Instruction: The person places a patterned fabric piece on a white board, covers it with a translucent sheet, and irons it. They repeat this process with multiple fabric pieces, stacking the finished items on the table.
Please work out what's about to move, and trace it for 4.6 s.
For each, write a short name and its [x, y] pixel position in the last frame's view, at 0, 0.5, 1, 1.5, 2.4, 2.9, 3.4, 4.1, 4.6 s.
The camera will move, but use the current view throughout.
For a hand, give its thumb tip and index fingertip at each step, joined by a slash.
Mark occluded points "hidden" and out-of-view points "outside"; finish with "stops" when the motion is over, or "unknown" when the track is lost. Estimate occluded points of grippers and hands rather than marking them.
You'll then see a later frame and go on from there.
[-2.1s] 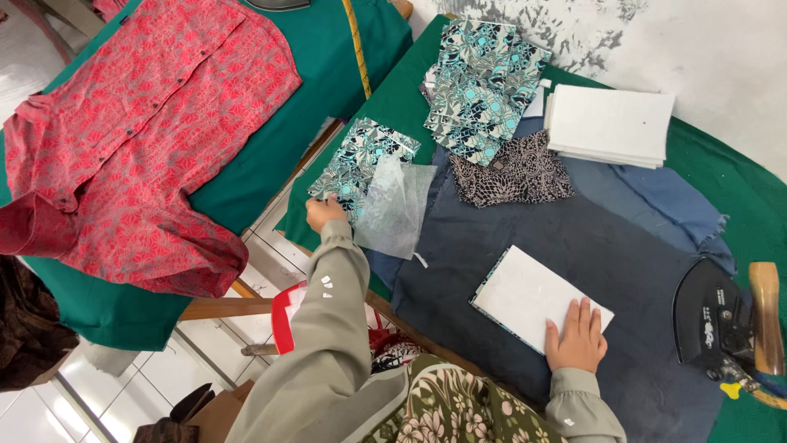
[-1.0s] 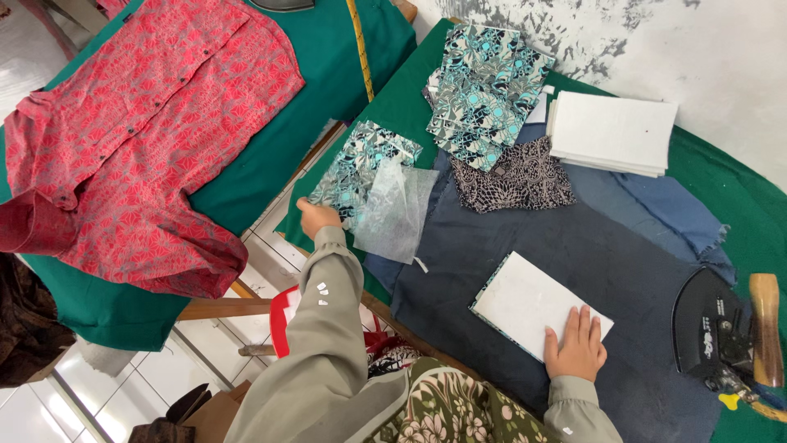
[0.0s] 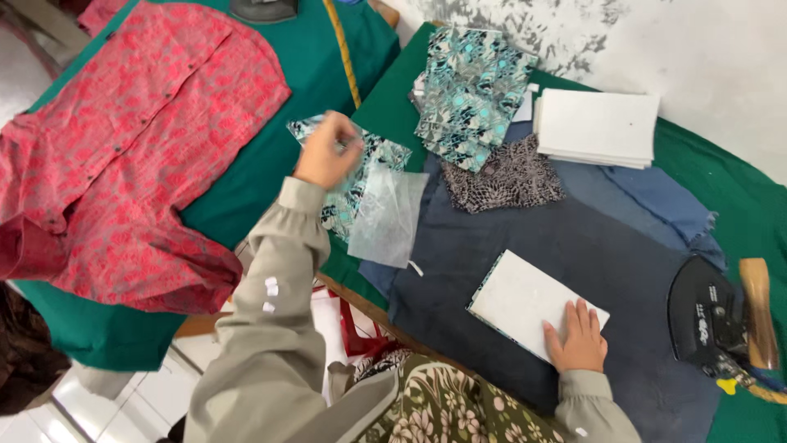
teal patterned fabric piece: [338, 154] [483, 329] [511, 371] [528, 328] [537, 324] [542, 328] stops
white rectangular board: [596, 124] [596, 124] [596, 124] [596, 124] [596, 124] [596, 124] [596, 124] [608, 138] [560, 299]
left hand: [358, 144]/[349, 136] [505, 302]/[517, 283] [462, 332]/[473, 320] [503, 284]/[492, 276] [491, 297]/[486, 276] [496, 298]/[491, 273] [537, 212]/[533, 199] [582, 144]/[568, 137] [497, 283]/[501, 273]
right hand: [546, 326]/[569, 302] [510, 351]/[497, 300] [557, 412]/[562, 402] [584, 344]/[593, 346] [586, 355]/[610, 356] [590, 358]/[617, 357] [544, 344]/[565, 320] [548, 344]/[568, 319] [606, 355]/[609, 341]

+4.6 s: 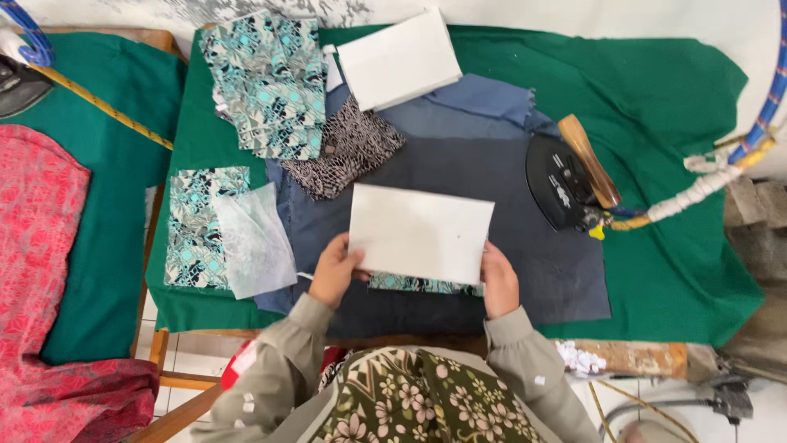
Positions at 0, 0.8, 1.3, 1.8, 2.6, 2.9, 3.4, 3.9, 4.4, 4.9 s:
white rectangular board: [421, 234] [431, 263] stops
translucent sheet: [253, 240] [253, 240] [253, 248] [251, 245] [354, 233] [386, 228] [450, 267] [429, 319] [433, 248] [455, 270]
translucent sheet: hidden hidden hidden [247, 246] [278, 257] [246, 253] stops
translucent sheet: hidden hidden hidden [245, 247] [275, 258] hidden hidden hidden hidden hidden
left hand: [361, 251]/[363, 238] [379, 269]/[371, 265] [239, 285]/[216, 294] [232, 272]/[231, 270] [227, 249]/[219, 258] [297, 247]/[303, 242] [386, 291]/[384, 288] [388, 274]/[391, 272] [390, 237]/[387, 235] [436, 293]/[443, 292]
right hand: [482, 260]/[482, 245] [481, 276]/[491, 270] [488, 279]/[504, 271] [387, 269]/[389, 259] [356, 234]/[363, 231] [379, 250]/[379, 237] [447, 290]/[449, 265] [483, 315]/[484, 306] [491, 244]/[476, 253] [491, 256]/[471, 242]

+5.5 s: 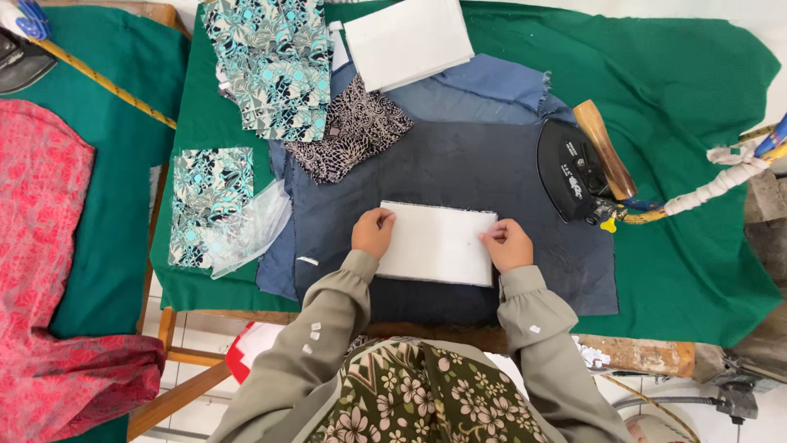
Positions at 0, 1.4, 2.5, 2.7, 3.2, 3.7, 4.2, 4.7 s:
teal patterned fabric piece: [210, 206] [219, 211] [121, 146] [234, 206] [403, 326] [431, 261] [436, 255] [430, 250]
left hand: [393, 217]/[389, 216] [189, 254]/[174, 270] [129, 165]/[130, 158] [278, 275]/[293, 268] [341, 325]/[347, 323] [380, 221]/[374, 219] [385, 215]/[379, 215] [420, 255]/[416, 222]
right hand: [480, 236]/[491, 232] [436, 267]/[445, 231] [438, 255]/[443, 239] [397, 277]/[419, 224] [459, 320]/[462, 316] [478, 242]/[489, 235] [480, 228]/[493, 228] [420, 272]/[425, 235]

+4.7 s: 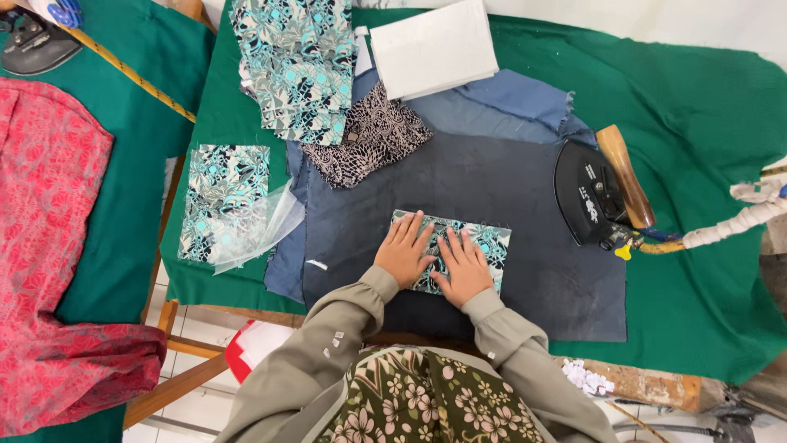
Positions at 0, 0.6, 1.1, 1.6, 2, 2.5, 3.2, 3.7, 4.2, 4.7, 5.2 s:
white rectangular board: [433, 48] [433, 48] [439, 48] [452, 35] [469, 164] [444, 256] stops
translucent sheet: [261, 229] [261, 229] [261, 229] [261, 229] [261, 229] [261, 229] [254, 227] [311, 227] [329, 251] [362, 235] [389, 289]
translucent sheet: hidden hidden hidden hidden hidden hidden [253, 228] [309, 228] [327, 251] [272, 215] [232, 221]
left hand: [434, 256]/[432, 222] [398, 80]/[389, 85] [400, 65]/[386, 72] [418, 53]/[412, 39] [391, 177]/[393, 160] [389, 252]/[384, 248] [265, 245]/[257, 232] [318, 252]/[308, 256] [318, 249]/[320, 244] [231, 202]/[220, 203] [386, 267]/[385, 249]
right hand: [432, 273]/[440, 237] [429, 274]/[442, 235] [429, 270]/[442, 233] [429, 270]/[441, 231] [501, 252]/[513, 223] [492, 268]/[501, 263] [491, 267]/[507, 256] [338, 269]/[336, 259] [343, 259]/[349, 261] [388, 236]/[393, 234] [401, 272]/[408, 260]

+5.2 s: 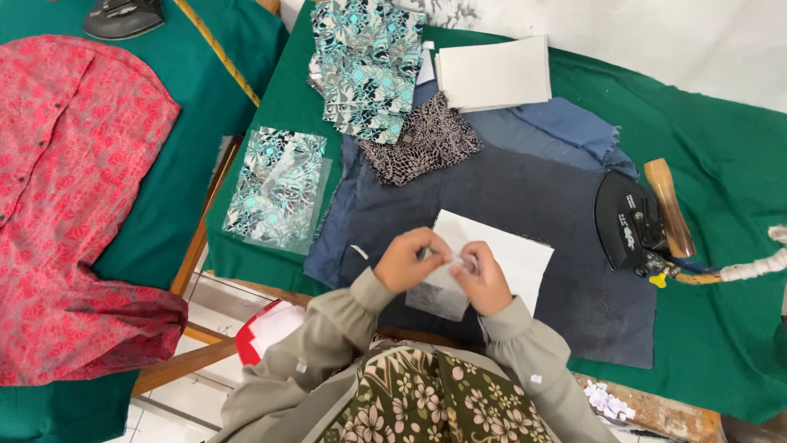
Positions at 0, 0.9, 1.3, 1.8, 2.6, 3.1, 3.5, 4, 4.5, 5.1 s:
teal patterned fabric piece: [274, 186] [274, 186] [274, 186] [274, 186] [279, 191] [245, 126] [433, 345] [468, 291] [480, 266] [490, 263]
translucent sheet: [440, 283] [486, 264] [488, 267] hidden hidden hidden hidden hidden hidden hidden
left hand: [450, 258]/[449, 242] [443, 230]/[436, 231] [446, 228]/[438, 227] [244, 203]/[236, 209] [245, 190]/[231, 189] [248, 140]/[252, 123] [451, 342]/[473, 343] [435, 252]/[434, 246] [448, 228]/[441, 221] [447, 236]/[436, 218]
right hand: [457, 267]/[464, 257] [536, 258]/[542, 263] [535, 259]/[543, 265] [472, 278]/[486, 249] [474, 276]/[487, 247] [475, 274]/[489, 245] [462, 335]/[459, 306] [537, 317]/[541, 313] [536, 266]/[542, 266] [531, 284]/[560, 271]

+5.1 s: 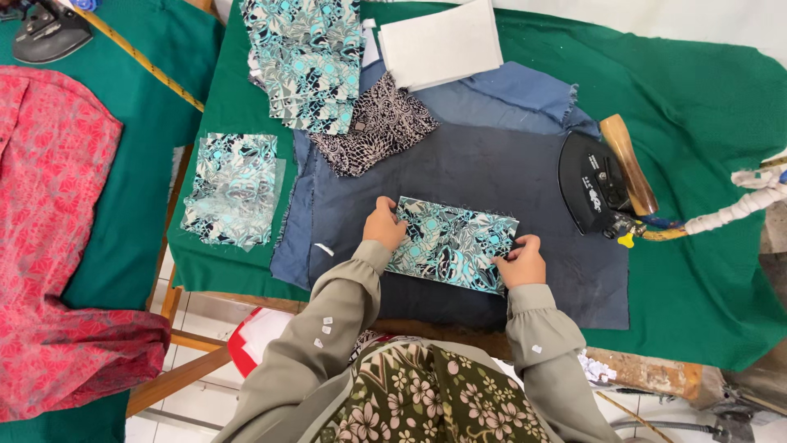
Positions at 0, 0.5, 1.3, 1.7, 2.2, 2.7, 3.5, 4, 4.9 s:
teal patterned fabric piece: [451, 245] [424, 255] [424, 255] [424, 255] [424, 255] [424, 255] hidden hidden hidden
white rectangular board: [440, 43] [440, 43] [440, 43] [416, 46] [380, 204] [433, 264] [442, 241] stops
translucent sheet: [241, 197] [241, 197] [241, 197] [241, 197] hidden hidden [235, 202] [266, 188] [442, 243]
left hand: [404, 223]/[391, 207] [255, 219]/[218, 235] [253, 273]/[235, 268] [250, 294]/[238, 287] [336, 233]/[352, 209] [385, 258]/[381, 242] [197, 221]/[179, 227] [293, 222]/[308, 202] [408, 214]/[397, 201]
right hand: [493, 260]/[520, 243] [417, 269]/[426, 232] [408, 103]/[404, 80] [428, 63]/[419, 59] [395, 247]/[377, 236] [489, 282]/[491, 269] [522, 254]/[547, 244] [450, 261]/[464, 239] [478, 259]/[500, 248]

